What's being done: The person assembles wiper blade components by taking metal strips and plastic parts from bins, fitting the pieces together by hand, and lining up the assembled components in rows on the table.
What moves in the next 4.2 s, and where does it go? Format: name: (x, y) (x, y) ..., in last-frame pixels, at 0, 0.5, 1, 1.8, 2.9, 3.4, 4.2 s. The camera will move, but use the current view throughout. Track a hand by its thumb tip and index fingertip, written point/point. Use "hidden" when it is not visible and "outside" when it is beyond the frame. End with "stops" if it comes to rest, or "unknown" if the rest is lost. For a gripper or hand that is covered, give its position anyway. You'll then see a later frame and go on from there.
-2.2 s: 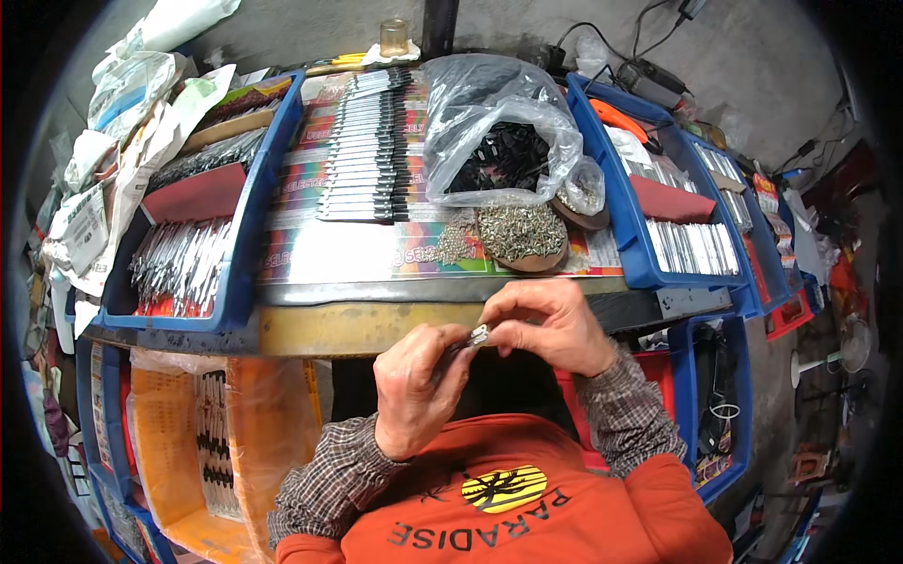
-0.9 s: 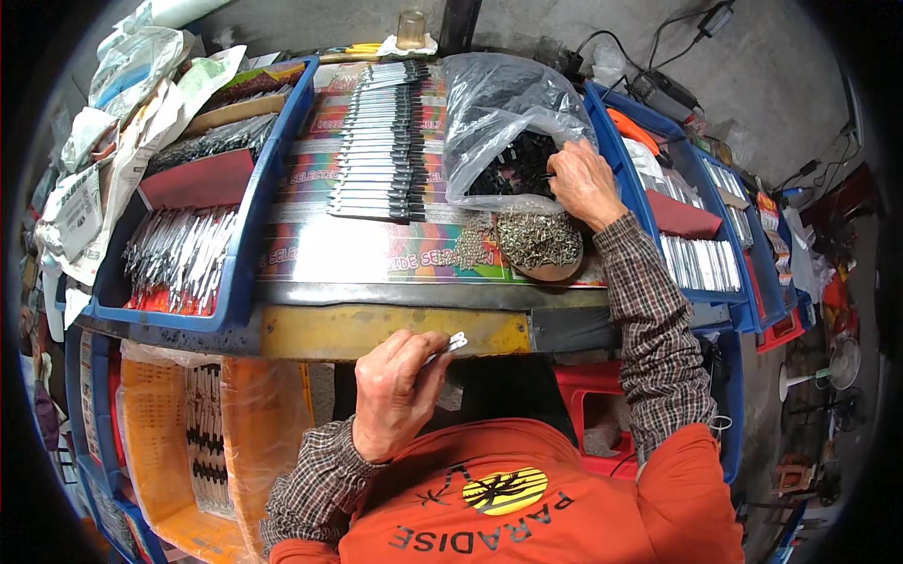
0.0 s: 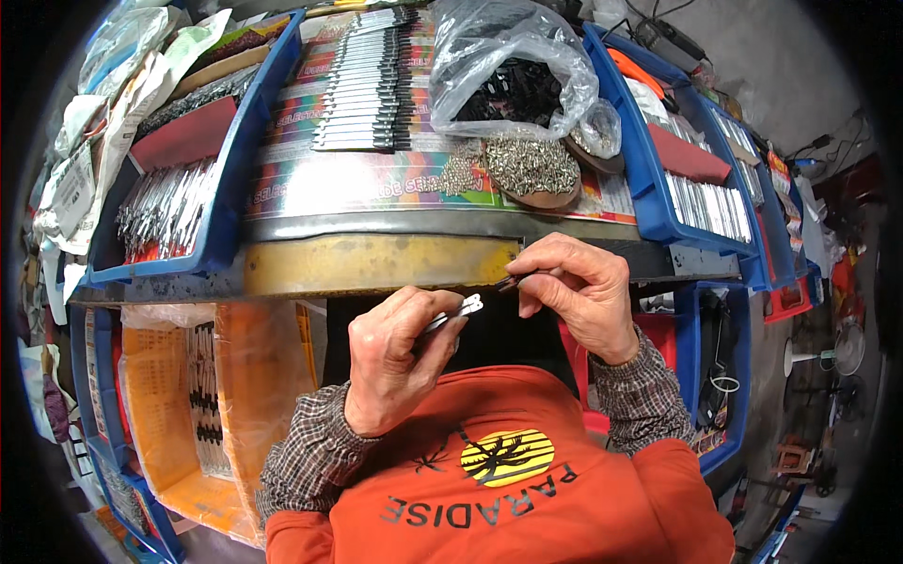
pair of silver metal strips: (447, 317) (459, 335) (463, 349) (466, 370) (469, 378) (471, 377) (468, 360)
black plastic connector: (509, 282) (501, 311) (489, 336) (486, 360) (482, 373) (484, 372) (482, 355)
left hand: (454, 319)/(455, 303) (467, 336)/(471, 322) (466, 354)/(474, 338) (465, 377)/(470, 359) (468, 385)/(467, 373) (468, 384)/(469, 369) (464, 367)/(465, 352)
right hand: (524, 282)/(512, 267) (514, 315)/(509, 292) (503, 336)/(495, 320) (489, 369)/(484, 347) (484, 377)/(481, 367) (486, 374)/(480, 364) (484, 361)/(480, 344)

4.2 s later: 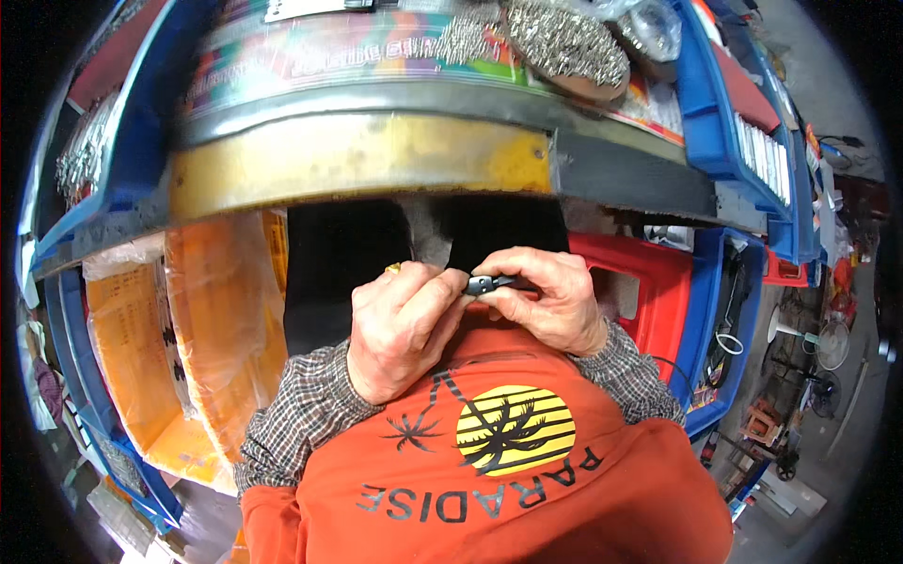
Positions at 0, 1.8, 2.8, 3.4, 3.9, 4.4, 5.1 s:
pair of silver metal strips: (463, 290) (438, 249) (444, 256) (449, 255) (465, 264) hidden hidden
black plastic connector: (481, 285) (458, 244) (467, 250) (474, 247) (481, 259) (479, 261) (479, 267)
small silver rivet: hidden hidden (601, 117) (571, 166) (488, 252) hidden hidden
left hand: (457, 298)/(460, 282) (437, 256)/(437, 242) (444, 264)/(442, 251) (454, 264)/(449, 250) (464, 275)/(464, 257) (463, 276)/(463, 254) (456, 280)/(467, 256)
right hand: (484, 293)/(479, 270) (587, 115)/(592, 97) (603, 125)/(613, 107) (580, 172)/(588, 163) (497, 256)/(501, 240) (495, 255)/(502, 237) (485, 257)/(480, 252)

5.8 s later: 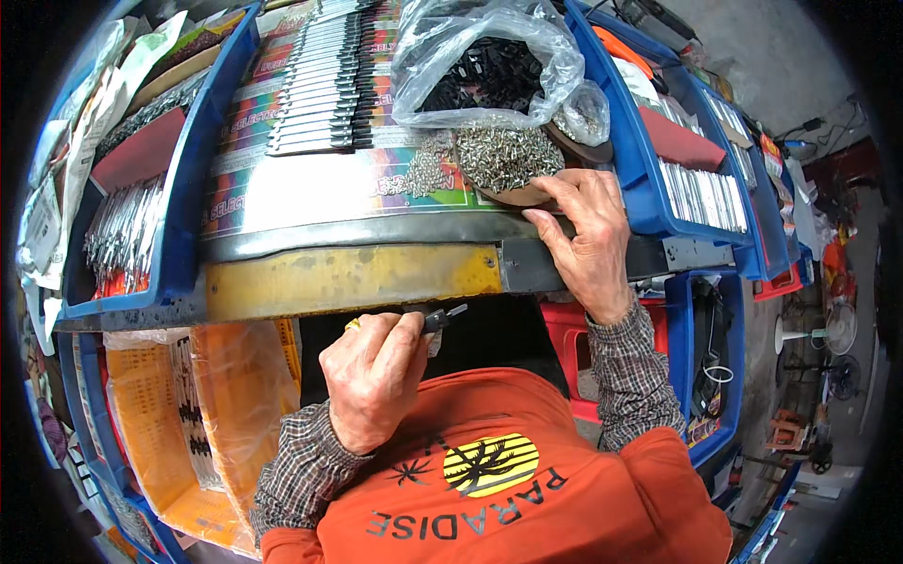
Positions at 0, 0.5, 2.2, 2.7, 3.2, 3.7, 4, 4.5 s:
pair of silver metal strips: (420, 326) (423, 325) hidden (439, 356) hidden hidden hidden (368, 252)
black plastic connector: (436, 320) (437, 319) (447, 339) (453, 350) (449, 347) (440, 343) (434, 329) (387, 243)
left hand: (420, 336)/(419, 320) (421, 337)/(419, 317) (433, 349)/(431, 337) (442, 362)/(436, 351) (438, 359)/(434, 348) (430, 356)/(426, 343) (420, 344)/(420, 332) (367, 262)/(359, 247)
right hand: (531, 214)/(541, 183) (521, 212)/(530, 182) (466, 330)/(462, 318) (470, 343)/(470, 332) (472, 355)/(464, 335) (464, 360)/(456, 342) (459, 348)/(450, 334) (484, 283)/(487, 259)

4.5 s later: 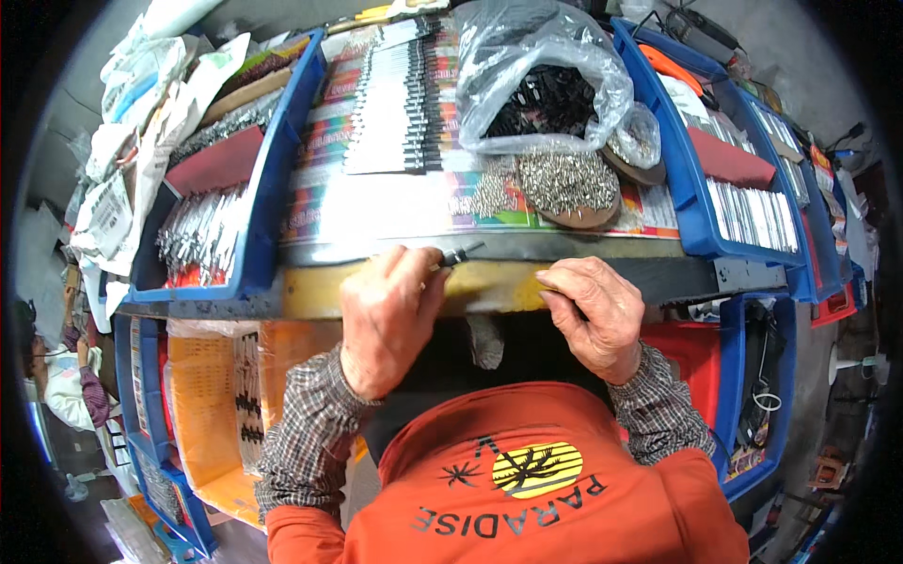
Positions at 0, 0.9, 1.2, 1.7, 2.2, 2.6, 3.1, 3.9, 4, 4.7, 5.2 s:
pair of silver metal strips: (437, 264) hidden hidden hidden (393, 43) (393, 43) (393, 43) hidden hidden hidden hidden
black plastic connector: (456, 257) (408, 45) (414, 42) (427, 34) (427, 34) (427, 34) (427, 34) hidden hidden hidden hidden
silver metal strip: hidden hidden hidden hidden hidden hidden hidden (190, 182) (185, 179) (272, 177) (427, 250)
silver metal strip: hidden hidden hidden hidden hidden hidden hidden hidden hidden (729, 182) (751, 202)
left hand: (436, 273)/(430, 259) (391, 55)/(393, 52) (397, 49)/(401, 42) (408, 47)/(421, 39) (327, 66)/(329, 65) (208, 205)/(209, 201) (205, 209)/(202, 207) (182, 203)/(179, 193) (180, 197)/(178, 187) (276, 206)/(276, 189) (426, 275)/(429, 260)
right hand: (543, 297)/(546, 275) (541, 318)/(540, 290) (540, 328)/(537, 291) (544, 318)/(541, 293) (549, 291)/(550, 277) (550, 278)/(550, 266) (561, 275)/(558, 266) (735, 195)/(734, 188) (740, 187)/(738, 180) (724, 189)/(726, 177) (736, 202)/(740, 201)

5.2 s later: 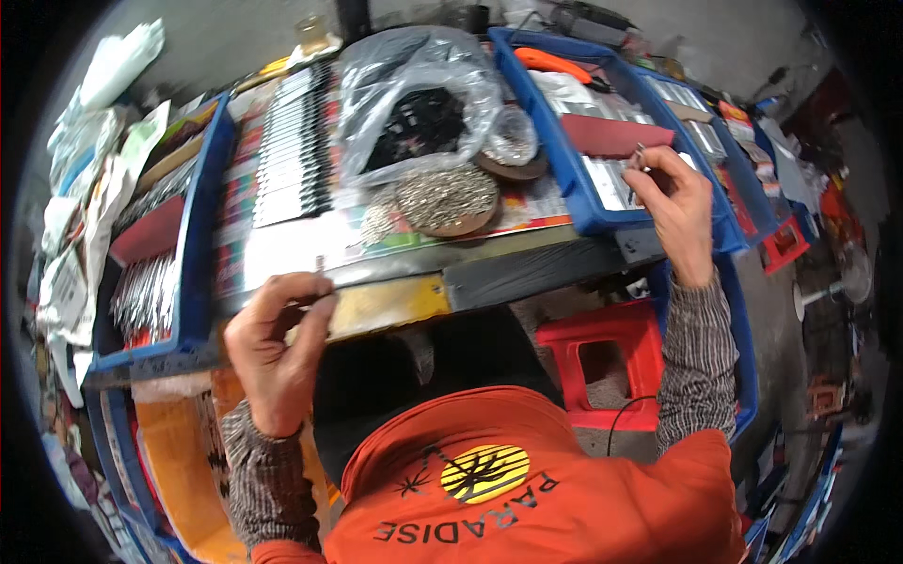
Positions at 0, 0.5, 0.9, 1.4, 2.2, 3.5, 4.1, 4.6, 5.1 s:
silver metal strip: (319, 282) (391, 340) (412, 354) (419, 353) (418, 351) (390, 326) (382, 324) (376, 334) (376, 341)
silver metal strip: (639, 169) (472, 328) (428, 350) (428, 351) (424, 350) (393, 330) (385, 328) (379, 337) (380, 344)
left hand: (323, 304)/(322, 291) (394, 343)/(394, 329) (410, 352)/(413, 337) (412, 351)/(421, 337) (414, 346)/(422, 338) (393, 332)/(388, 317) (384, 333)/(380, 316) (378, 340)/(374, 326) (379, 347)/(374, 335)
right hand: (623, 174)/(628, 172) (459, 343)/(465, 325) (422, 368)/(406, 318) (420, 366)/(403, 318) (419, 366)/(399, 315) (464, 148)/(463, 141) (470, 141)/(464, 140) (472, 145)/(463, 136) (438, 208)/(434, 193)

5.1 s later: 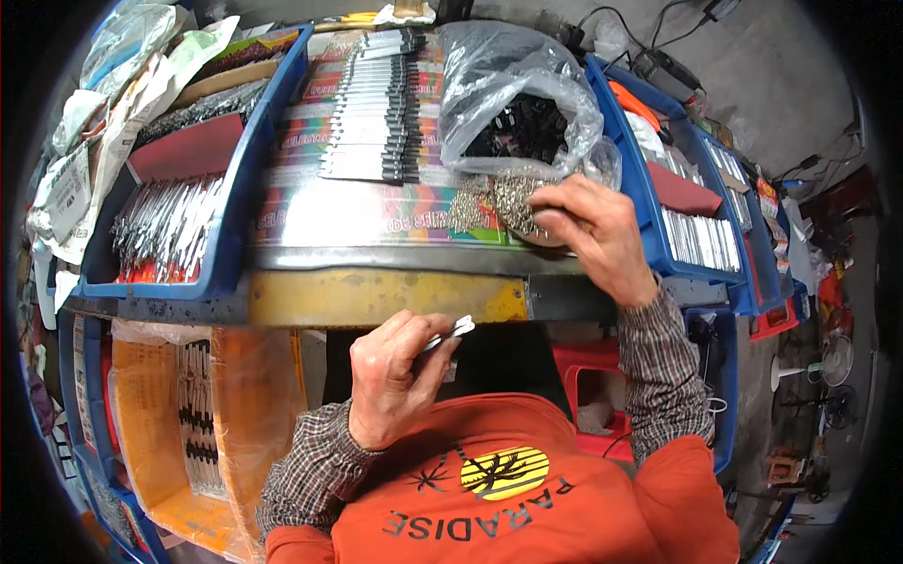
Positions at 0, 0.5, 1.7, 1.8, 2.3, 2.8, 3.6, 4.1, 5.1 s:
silver metal strip: (444, 334) (469, 362) (478, 386) (476, 386) (475, 398) hidden hidden hidden hidden
silver metal strip: (447, 338) (473, 366) (481, 389) (479, 390) (477, 400) hidden hidden hidden hidden
black plastic connector: (540, 209) (518, 336) (497, 379) (495, 380) (490, 391) (490, 394) (488, 388) (497, 369) (477, 343)
left hand: (444, 340)/(446, 327) (475, 367)/(478, 353) (474, 389)/(481, 375) (474, 392)/(481, 378) (476, 404)/(475, 392) (475, 405)/(476, 394) (472, 399)/(474, 386) (478, 378)/(481, 365) (459, 356)/(460, 342)
right hand: (541, 216)/(537, 200) (521, 345)/(515, 318) (505, 375)/(492, 363) (503, 380)/(490, 367) (493, 396)/(488, 380) (493, 398)/(487, 385) (491, 392)/(484, 379) (512, 369)/(512, 343) (548, 246)/(551, 238)

